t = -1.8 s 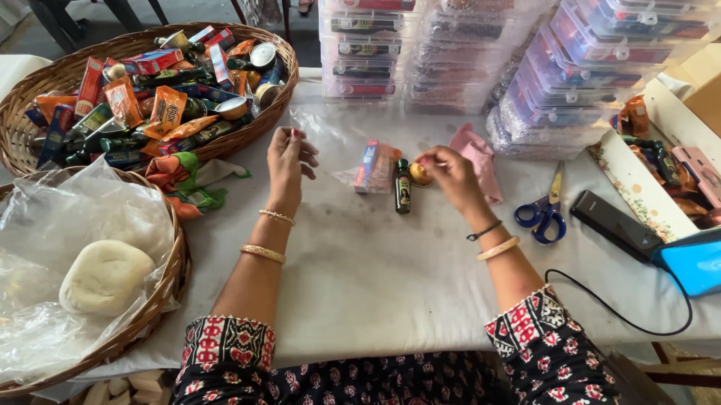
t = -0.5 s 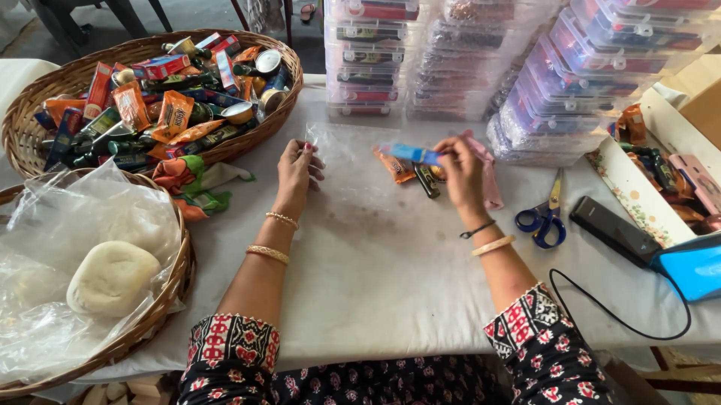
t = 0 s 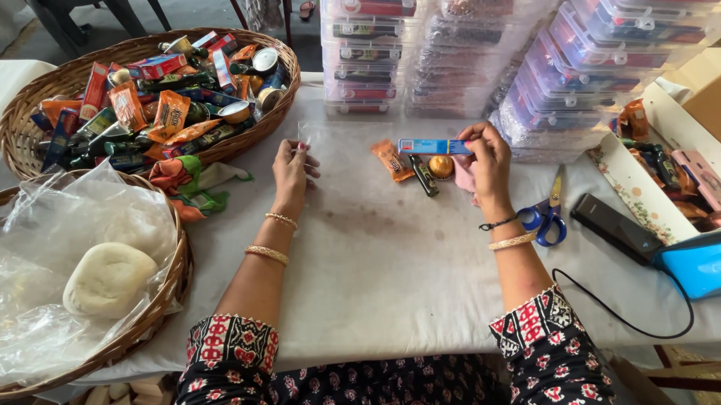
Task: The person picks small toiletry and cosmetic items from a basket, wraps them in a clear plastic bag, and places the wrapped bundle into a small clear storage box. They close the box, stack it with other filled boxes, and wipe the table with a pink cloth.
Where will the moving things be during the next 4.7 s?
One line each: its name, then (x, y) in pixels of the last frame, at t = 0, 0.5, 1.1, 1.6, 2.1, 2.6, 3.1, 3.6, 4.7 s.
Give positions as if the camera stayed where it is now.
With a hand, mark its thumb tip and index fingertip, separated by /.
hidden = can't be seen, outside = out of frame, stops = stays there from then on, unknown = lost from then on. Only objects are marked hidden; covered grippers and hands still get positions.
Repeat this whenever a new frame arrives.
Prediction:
clear plastic bag: (347, 163) (348, 164) (347, 164) (356, 167) (359, 168) (361, 171) (356, 169) (358, 169) (362, 173)
blue and red toothpaste box: (434, 146) (421, 153) (405, 161) (376, 183) (371, 178) (361, 187) (355, 186) stops
left hand: (302, 146)/(307, 149) (301, 146)/(307, 149) (300, 145)/(305, 149) (316, 149)/(316, 150) (320, 163)/(317, 141) (326, 158)/(321, 142) (323, 152)/(331, 150) (322, 146)/(333, 149) (332, 151)/(338, 154)
right hand: (470, 143)/(464, 140) (451, 151)/(445, 145) (441, 160)/(429, 156) (403, 170)/(397, 167) (402, 172)/(402, 173) (391, 185)/(383, 181) (375, 210)/(365, 184) (369, 205)/(358, 181) (424, 186)/(422, 154)

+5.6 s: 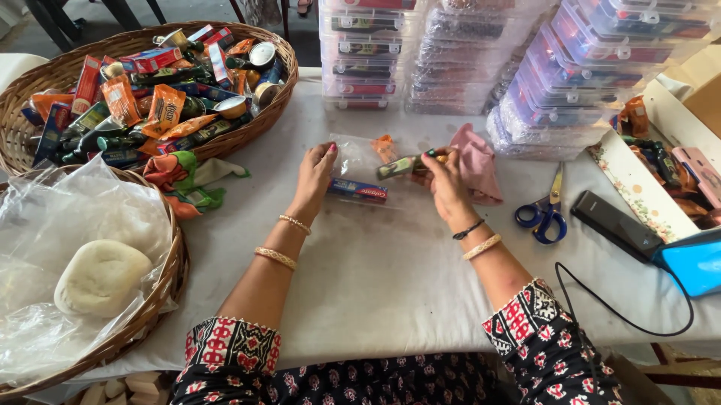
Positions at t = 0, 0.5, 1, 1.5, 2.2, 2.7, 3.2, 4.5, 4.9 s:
small dark green bottle: (403, 165) (368, 176) stops
orange sachet: (386, 150) (386, 150) (386, 150) (397, 157) (433, 161) (413, 168) (383, 164) (362, 159) (362, 159)
small round gold jar: (442, 159) (442, 159) (442, 159) (442, 159) (442, 159) (442, 159) (442, 159) (441, 163) (409, 169)
left hand: (334, 147)/(336, 146) (334, 147)/(336, 144) (333, 146)/(334, 142) (338, 158)/(339, 150) (341, 159)/(337, 149) (343, 158)/(339, 148) (344, 157)/(338, 148) (343, 152)/(337, 145) (344, 151)/(338, 144)
right hand: (426, 155)/(437, 151) (396, 180)/(388, 176) (421, 166)/(415, 161) (415, 173)/(417, 163) (435, 168)/(444, 155) (425, 167)/(427, 154) (407, 172)/(413, 144) (438, 165)/(446, 145) (405, 178)/(417, 154)

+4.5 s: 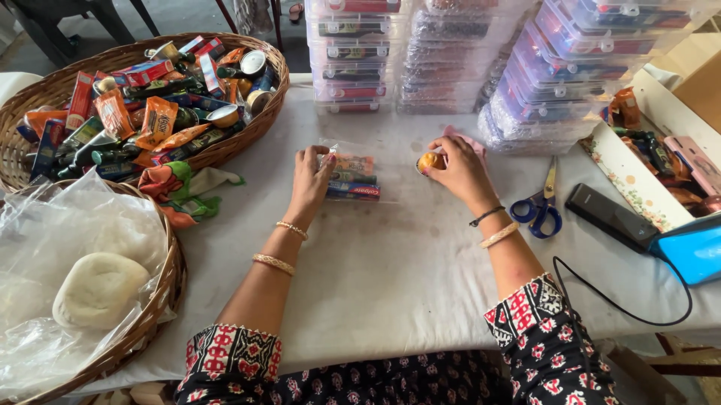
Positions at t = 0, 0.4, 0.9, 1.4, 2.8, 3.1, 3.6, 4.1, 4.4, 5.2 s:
blue and red toothpaste box: (353, 191) (353, 191) (353, 191) (353, 191) (353, 191) (353, 191) (353, 191) (353, 191) (353, 191) (373, 192)
small round gold jar: (429, 163) (397, 171) (375, 162) (372, 156) (360, 154) (363, 158) (363, 158) (363, 158) (363, 158) (374, 160)
pink cloth: (467, 143) (467, 143) (467, 143) (467, 143) (467, 143) (467, 143) (438, 164) (466, 159) stops
left hand: (332, 156)/(326, 150) (333, 155)/(327, 149) (333, 158)/(327, 148) (334, 158)/(326, 149) (336, 159)/(327, 151) (344, 166)/(332, 149) (344, 169)/(333, 148) (334, 168)/(325, 152) (344, 171)/(330, 152) (345, 170)/(329, 153)
right hand: (427, 165)/(434, 145) (395, 180)/(406, 156) (396, 169)/(402, 155) (395, 171)/(391, 146) (391, 164)/(371, 149) (400, 158)/(391, 142) (437, 177)/(435, 146) (385, 173)/(395, 152) (391, 176)/(400, 174) (401, 176)/(410, 158)

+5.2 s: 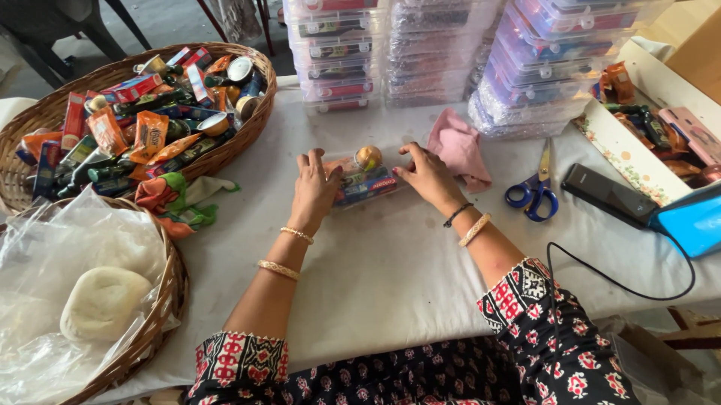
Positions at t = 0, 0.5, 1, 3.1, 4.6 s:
clear plastic bag: (363, 178) (362, 179) (368, 181) (356, 166) (388, 193)
small round gold jar: (368, 158) (374, 157) (384, 152) stops
small clear storage box: hidden hidden hidden (611, 397) (465, 283)
left hand: (340, 170)/(322, 153) (335, 164)/(321, 152) (338, 165)/(323, 153) (330, 160)/(315, 150) (413, 216)/(444, 223)
right hand: (397, 172)/(404, 153) (405, 157)/(411, 130) (382, 282)/(383, 262) outside (485, 325)/(495, 303)

